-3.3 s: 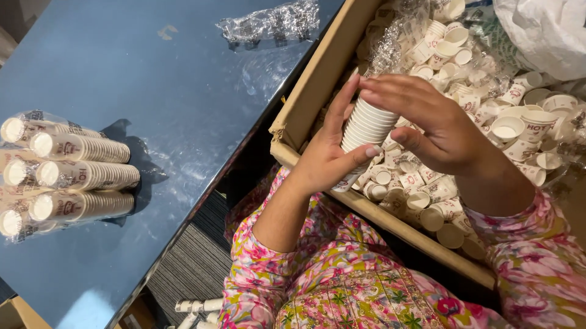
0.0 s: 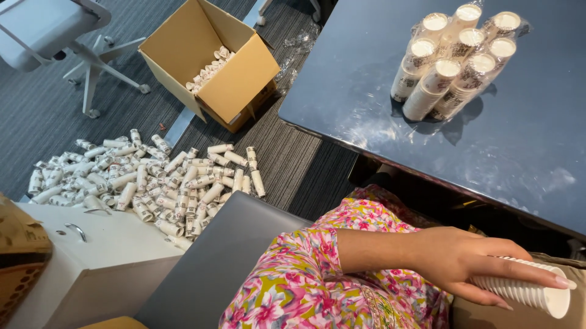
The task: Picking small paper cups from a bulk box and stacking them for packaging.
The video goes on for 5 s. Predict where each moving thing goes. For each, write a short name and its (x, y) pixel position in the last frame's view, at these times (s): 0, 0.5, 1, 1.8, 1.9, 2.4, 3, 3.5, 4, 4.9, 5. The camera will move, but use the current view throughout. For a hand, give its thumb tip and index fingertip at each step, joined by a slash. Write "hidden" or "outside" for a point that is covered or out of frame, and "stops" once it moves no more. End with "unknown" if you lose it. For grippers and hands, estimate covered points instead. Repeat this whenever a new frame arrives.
tall stack of paper cups: (522, 285) outside outside outside outside outside outside outside outside outside outside
left hand: (501, 309)/(550, 282) outside outside outside outside outside outside outside outside outside outside

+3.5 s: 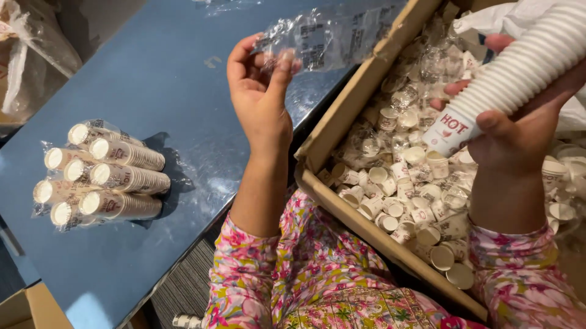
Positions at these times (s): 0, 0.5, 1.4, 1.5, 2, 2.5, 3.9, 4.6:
tall stack of paper cups: (508, 78) (494, 68) outside outside outside outside (507, 140) (482, 161)
clear printed plastic sleeve: (330, 38) (358, 104) (475, 150) (488, 139) (467, 163) (462, 176) (475, 155) (482, 161)
left hand: (291, 61)/(262, 39) (295, 131)/(278, 118) (497, 147)/(497, 127) (491, 143)/(481, 134) (485, 147)/(472, 139) (475, 161)/(475, 153) (482, 176)/(492, 129) (484, 186)/(509, 145)
right hand: (477, 112)/(583, 39) (505, 79)/(559, 15) (585, 127)/outside outside (570, 128)/outside (585, 123)/outside (555, 133)/(580, 104) (492, 159)/(508, 117)

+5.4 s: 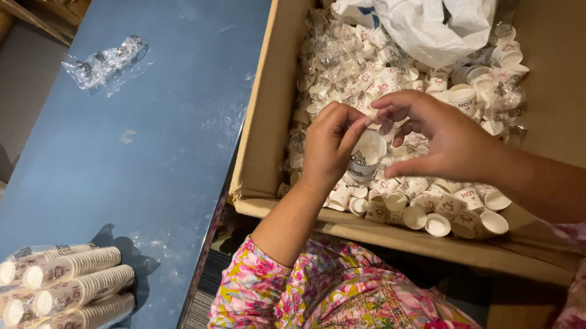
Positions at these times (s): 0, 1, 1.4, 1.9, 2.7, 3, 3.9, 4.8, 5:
tall stack of paper cups: (365, 155) (390, 138) (370, 177) (374, 168) (347, 120) (286, 195) outside outside outside
clear printed plastic sleeve: (365, 155) (392, 137) (370, 180) (374, 173) (347, 120) (284, 196) outside outside outside
left hand: (369, 122)/(363, 122) (399, 163)/(388, 118) (380, 135)/(371, 125) (351, 109)/(354, 127) (351, 156)/(315, 112) (302, 207)/(258, 188) outside outside outside
right hand: (388, 166)/(377, 110) (418, 108)/(416, 101) (389, 146)/(388, 120) (395, 134)/(384, 107) (360, 159)/(349, 133) (357, 192)/(340, 151) (285, 220)/(265, 215) (276, 230)/(258, 225) (260, 237)/(250, 233)

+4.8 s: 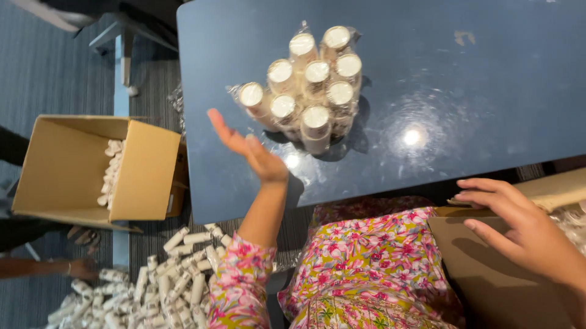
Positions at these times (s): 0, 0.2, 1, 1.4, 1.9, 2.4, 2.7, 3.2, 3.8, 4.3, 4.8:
small paper cup: hidden hidden hidden hidden hidden (585, 245) outside outside hidden hidden hidden
left hand: (256, 141)/(225, 119) (365, 240)/(345, 215) outside outside outside outside outside outside outside outside outside
right hand: (472, 225)/(463, 197) (463, 215)/(458, 198) outside outside outside outside outside (548, 240)/(543, 231) outside (551, 239)/(548, 230) outside

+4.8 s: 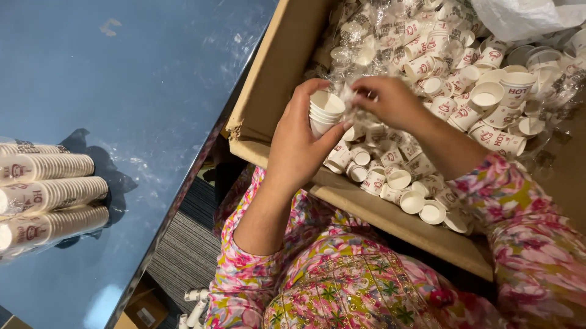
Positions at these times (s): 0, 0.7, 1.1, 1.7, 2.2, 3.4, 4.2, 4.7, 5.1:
short stack of paper cups: (326, 112) (319, 101) (323, 101) (323, 103) (322, 107) (321, 110) (327, 119) (327, 128) (328, 132)
small paper cup: (349, 97) (320, 95) hidden hidden hidden hidden hidden hidden hidden
pair of nested paper cups: hidden hidden hidden hidden (355, 56) (360, 74) hidden hidden hidden
left hand: (347, 122)/(324, 82) (338, 113)/(319, 83) (340, 114)/(321, 82) (339, 112)/(319, 80) (342, 118)/(311, 75) (341, 126)/(314, 74) (341, 133)/(324, 90) (344, 143)/(329, 103) (345, 144)/(327, 106)
right hand: (357, 100)/(355, 86) (325, 141)/(314, 124) (357, 124)/(353, 108) (325, 122)/(325, 127) (379, 74)/(382, 63) (350, 100)/(351, 65) (327, 161)/(321, 157) (328, 155)/(325, 151) (325, 152)/(325, 147)

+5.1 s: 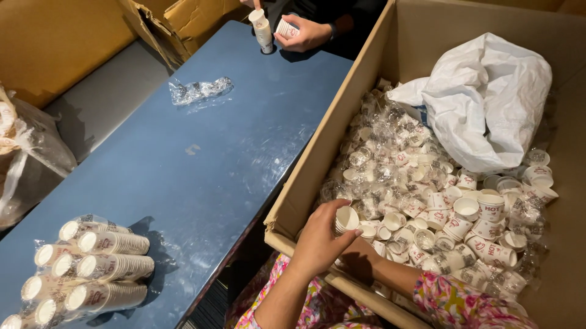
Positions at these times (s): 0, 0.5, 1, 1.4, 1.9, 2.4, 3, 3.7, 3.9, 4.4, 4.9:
short stack of paper cups: (345, 220) (344, 219) (349, 218) (343, 214) (342, 208) (342, 208) (343, 210) (346, 217) (332, 204) stops
small paper cup: hidden (365, 197) (354, 214) hidden hidden hidden hidden hidden hidden hidden hidden
few nested paper cups: hidden hidden hidden hidden hidden (364, 207) (357, 194) (348, 207) hidden hidden hidden
small paper cup: hidden hidden hidden hidden hidden hidden hidden hidden hidden (356, 235) (361, 198)
left hand: (358, 231)/(346, 202) (359, 230)/(341, 200) (354, 232)/(342, 196) (355, 227)/(339, 187) (356, 218)/(341, 191) (355, 218)/(341, 191) (358, 219)/(338, 184) (361, 229)/(338, 184) (349, 216)/(329, 182) stops
right hand: (342, 247)/(342, 243) (366, 209)/(366, 177) (351, 232)/(348, 198) (354, 227)/(341, 196) (345, 261)/(342, 255) (357, 203)/(358, 201) (361, 209)/(362, 182) (358, 232)/(338, 195) (366, 190)/(358, 167) (358, 230)/(353, 223) (367, 201)/(365, 193)

